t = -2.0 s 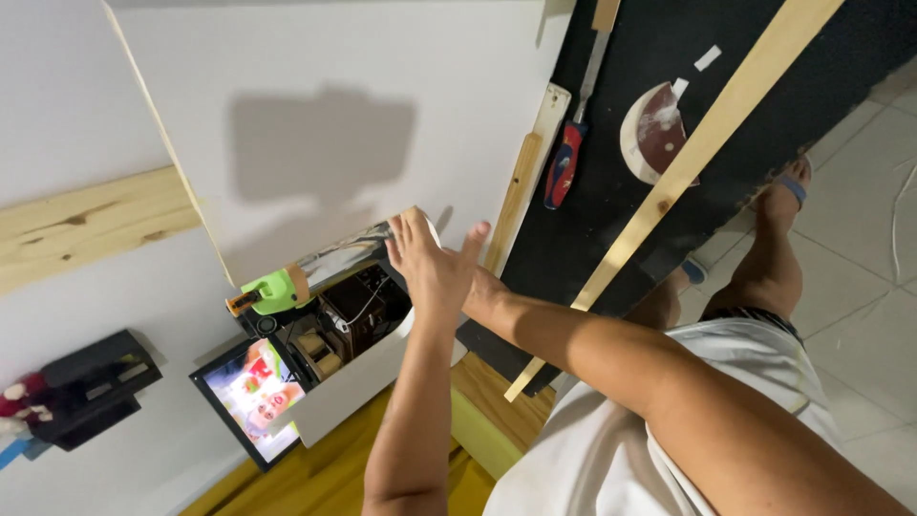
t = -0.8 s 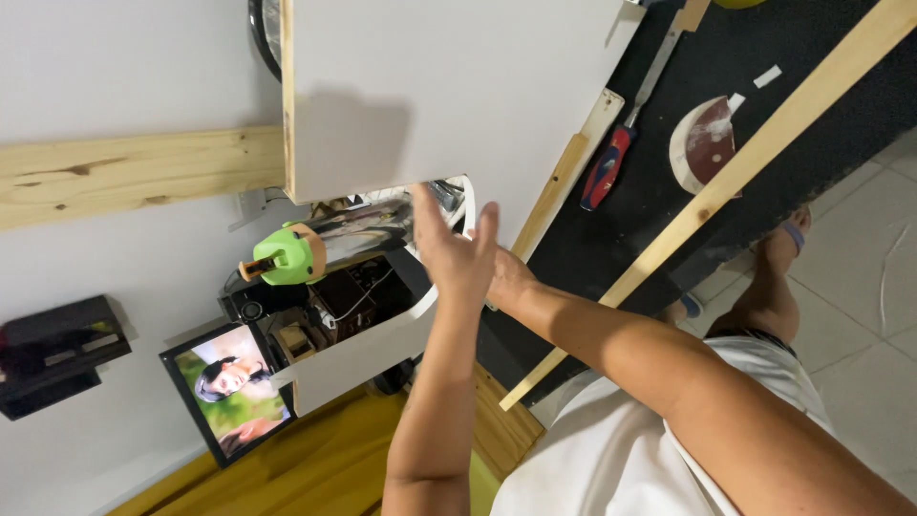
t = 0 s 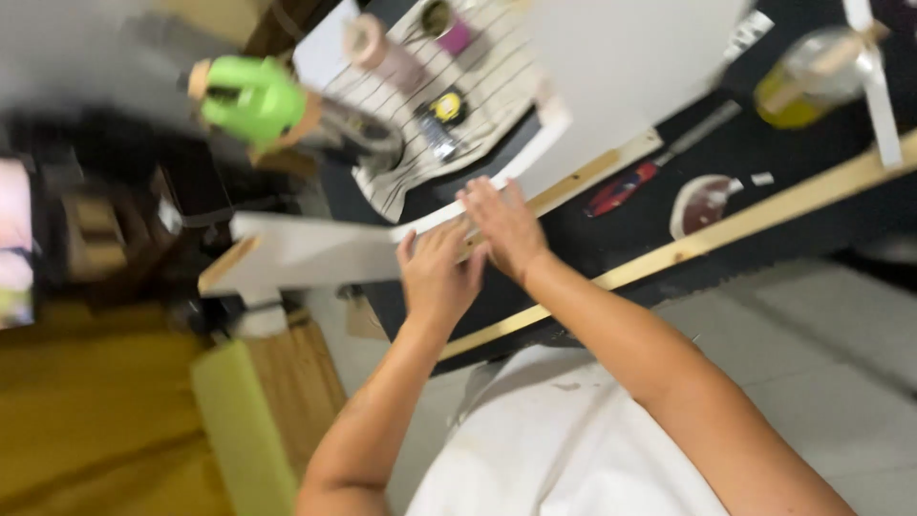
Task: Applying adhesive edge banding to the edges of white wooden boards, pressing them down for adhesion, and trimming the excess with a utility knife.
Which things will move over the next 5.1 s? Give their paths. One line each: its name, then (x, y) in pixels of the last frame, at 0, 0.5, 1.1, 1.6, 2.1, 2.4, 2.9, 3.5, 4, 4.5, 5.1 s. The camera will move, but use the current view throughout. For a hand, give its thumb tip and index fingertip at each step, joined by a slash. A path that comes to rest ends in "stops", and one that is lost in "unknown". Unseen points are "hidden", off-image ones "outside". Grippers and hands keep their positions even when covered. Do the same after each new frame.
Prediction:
white board with U-shaped cutout: (552, 165) (478, 202) (447, 228) (410, 241) (439, 223) (428, 246) (460, 218) (466, 218) (459, 208) (481, 186) (465, 180)
left hand: (483, 248)/(472, 225) (289, 283)/(242, 264) (309, 268)/(287, 269) (304, 264)/(286, 266) (318, 254)/(308, 258) (313, 259)/(291, 253) (302, 264)/(281, 266) (303, 265)/(285, 265) (304, 288)/(289, 287) (327, 283)/(313, 269) (338, 296)/(339, 293)
right hand: (479, 244)/(457, 195) (461, 257)/(442, 203) (391, 279)/(389, 215) (322, 279)/(316, 206) (383, 253)/(374, 196) (377, 273)/(360, 207) (426, 267)/(408, 218) (438, 260)/(415, 227) (431, 247)/(419, 227) (650, 168)/(649, 163) outside

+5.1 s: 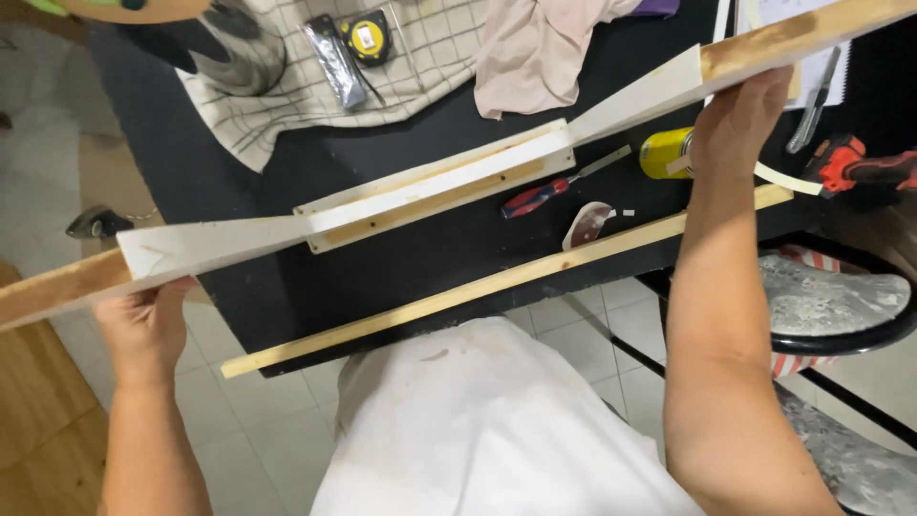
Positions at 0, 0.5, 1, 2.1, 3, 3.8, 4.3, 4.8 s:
white board with U-shaped cutout: (444, 179) (386, 215) hidden (298, 491) (372, 418) (393, 307) (384, 201) (431, 195)
right hand: (786, 78)/(793, 28) outside (533, 184)/(527, 153) outside outside (832, 279)/(814, 215) (810, 194)/(759, 120) (737, 128)/(707, 96)

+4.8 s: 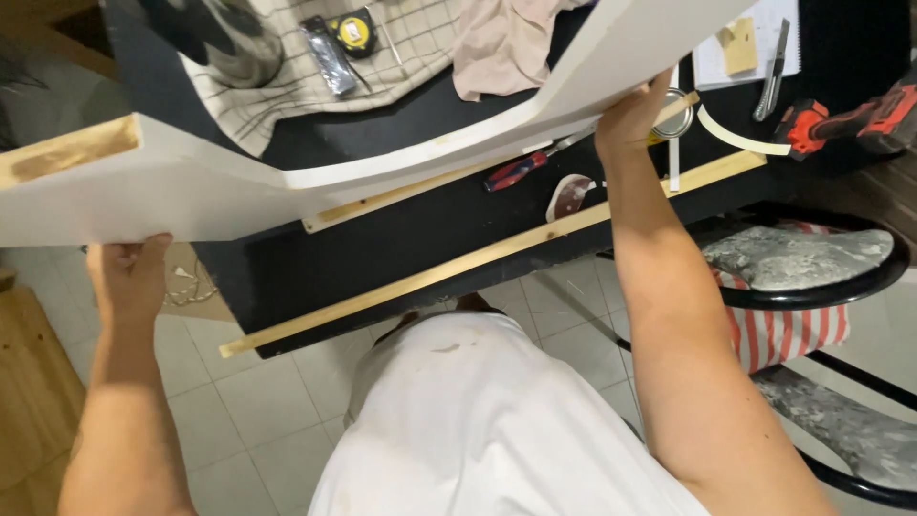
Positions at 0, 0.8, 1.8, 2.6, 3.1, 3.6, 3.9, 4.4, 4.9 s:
white board with U-shaped cutout: (415, 169) (418, 165) (422, 165) (425, 167) (343, 183) (383, 180) (376, 184) (376, 184) (356, 178)
left hand: (162, 235)/(140, 230) (172, 224)/(148, 217) (175, 222)/(155, 216) (189, 246)/(180, 243) (148, 222)/(125, 197) (85, 204)/(76, 201) (147, 230)/(140, 230) (218, 288)/(202, 267) (128, 223)/(74, 184)
right hand: (680, 58)/(655, 44) (654, 28)/(633, 27) (643, 24)/(623, 32) (651, 47)/(624, 59) (479, 227)/(484, 225) (399, 320)/(402, 317) (420, 328)/(418, 327) (405, 322)/(406, 319) (321, 257)/(348, 203)

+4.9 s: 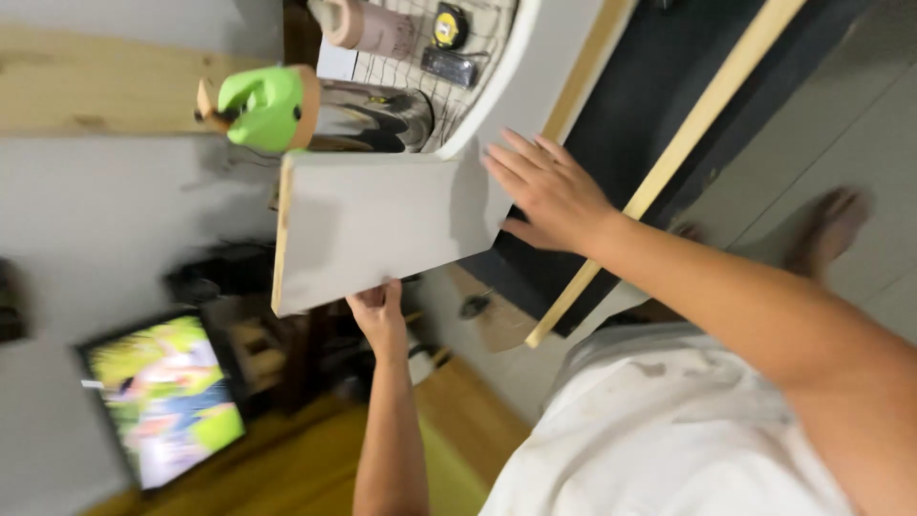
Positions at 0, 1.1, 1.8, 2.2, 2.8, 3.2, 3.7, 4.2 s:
white board with U-shaped cutout: (494, 143) (538, 84) (546, 67) (539, 76) (543, 77) (537, 62) (564, 24) (565, 10)
left hand: (398, 280)/(366, 273) (402, 269)/(395, 267) (404, 267)/(399, 267) (404, 265)/(399, 268) (390, 270)/(386, 272) (380, 273)/(379, 270) (488, 161)/(486, 155) outside
right hand: (510, 228)/(489, 167) (483, 173)/(438, 149) (493, 170)/(443, 151) (420, 156)/(356, 145) (493, 158)/(441, 150) (498, 162)/(461, 139) (505, 128)/(476, 101) (523, 134)/(477, 106)

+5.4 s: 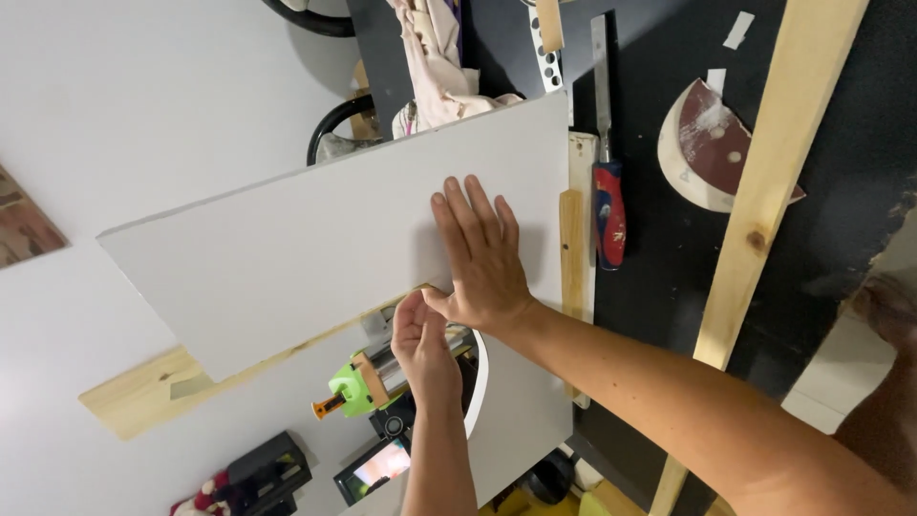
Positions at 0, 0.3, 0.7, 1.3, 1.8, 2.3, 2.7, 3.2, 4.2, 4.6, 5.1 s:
white board with U-shaped cutout: (430, 236) (418, 247) (412, 258) (406, 260) (413, 257) (410, 247) (402, 257) (387, 266) (418, 263) (428, 424) (437, 389)
white edge banding strip: (315, 340) (302, 351) (301, 342) (304, 340) (352, 352) (404, 377) (391, 369) (395, 372) (384, 305) (424, 194) (347, 251)
left hand: (438, 306)/(426, 292) (371, 341)/(334, 332) (205, 395)/(174, 391) (235, 393)/(234, 413) (329, 438)/(333, 450) (376, 476)/(383, 479) (363, 463)/(360, 469) (371, 457)/(368, 461) (430, 359)/(403, 354) (488, 242)/(465, 240) (463, 247)/(444, 251)
right hand: (432, 283)/(431, 197) (426, 284)/(432, 201) (415, 290)/(439, 204) (420, 297)/(443, 208) (421, 292)/(442, 211) (433, 292)/(443, 211) (406, 309)/(430, 203) (414, 329)/(391, 201) (454, 314)/(406, 194) (205, 406)/(130, 345) (243, 379)/(208, 351)

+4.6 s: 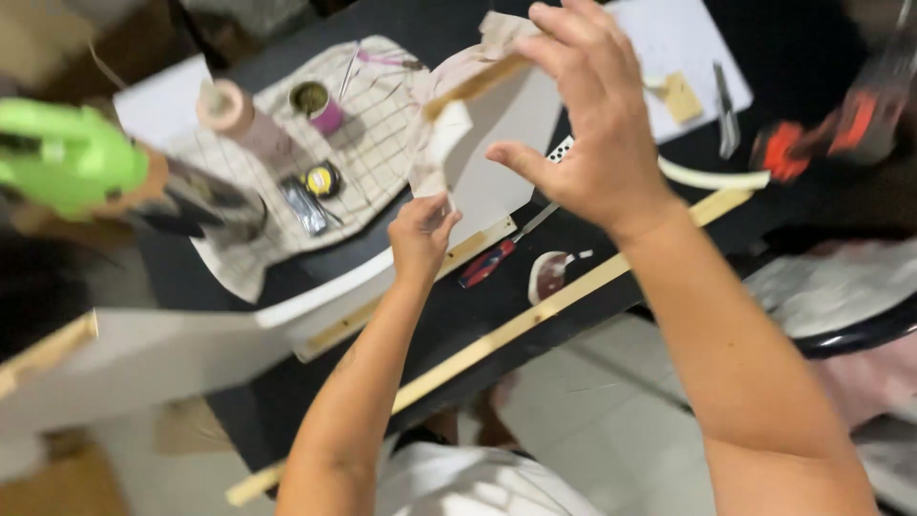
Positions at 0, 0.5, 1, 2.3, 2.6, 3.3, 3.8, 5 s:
white board with U-shaped cutout: (365, 294) (346, 270) (369, 274) (368, 280) (366, 278) (370, 280) (370, 280) (388, 245)
white edge banding strip: (447, 143) (495, 150) (468, 160) (413, 139) (431, 125) (446, 123) (449, 118) (486, 155)
left hand: (457, 216)/(446, 198) (463, 207)/(454, 195) (462, 209)/(450, 196) (462, 204)/(457, 201) (461, 204)/(460, 202) (452, 213)/(455, 203) (454, 215)/(448, 194) (439, 196)/(442, 201)
right hand: (483, 150)/(519, 49) (450, 146)/(436, 82) (402, 159)/(389, 125) (334, 127)/(310, 106) (355, 117)/(328, 90) (376, 116)/(347, 92) (385, 104)/(361, 72) (442, 134)/(441, 86)

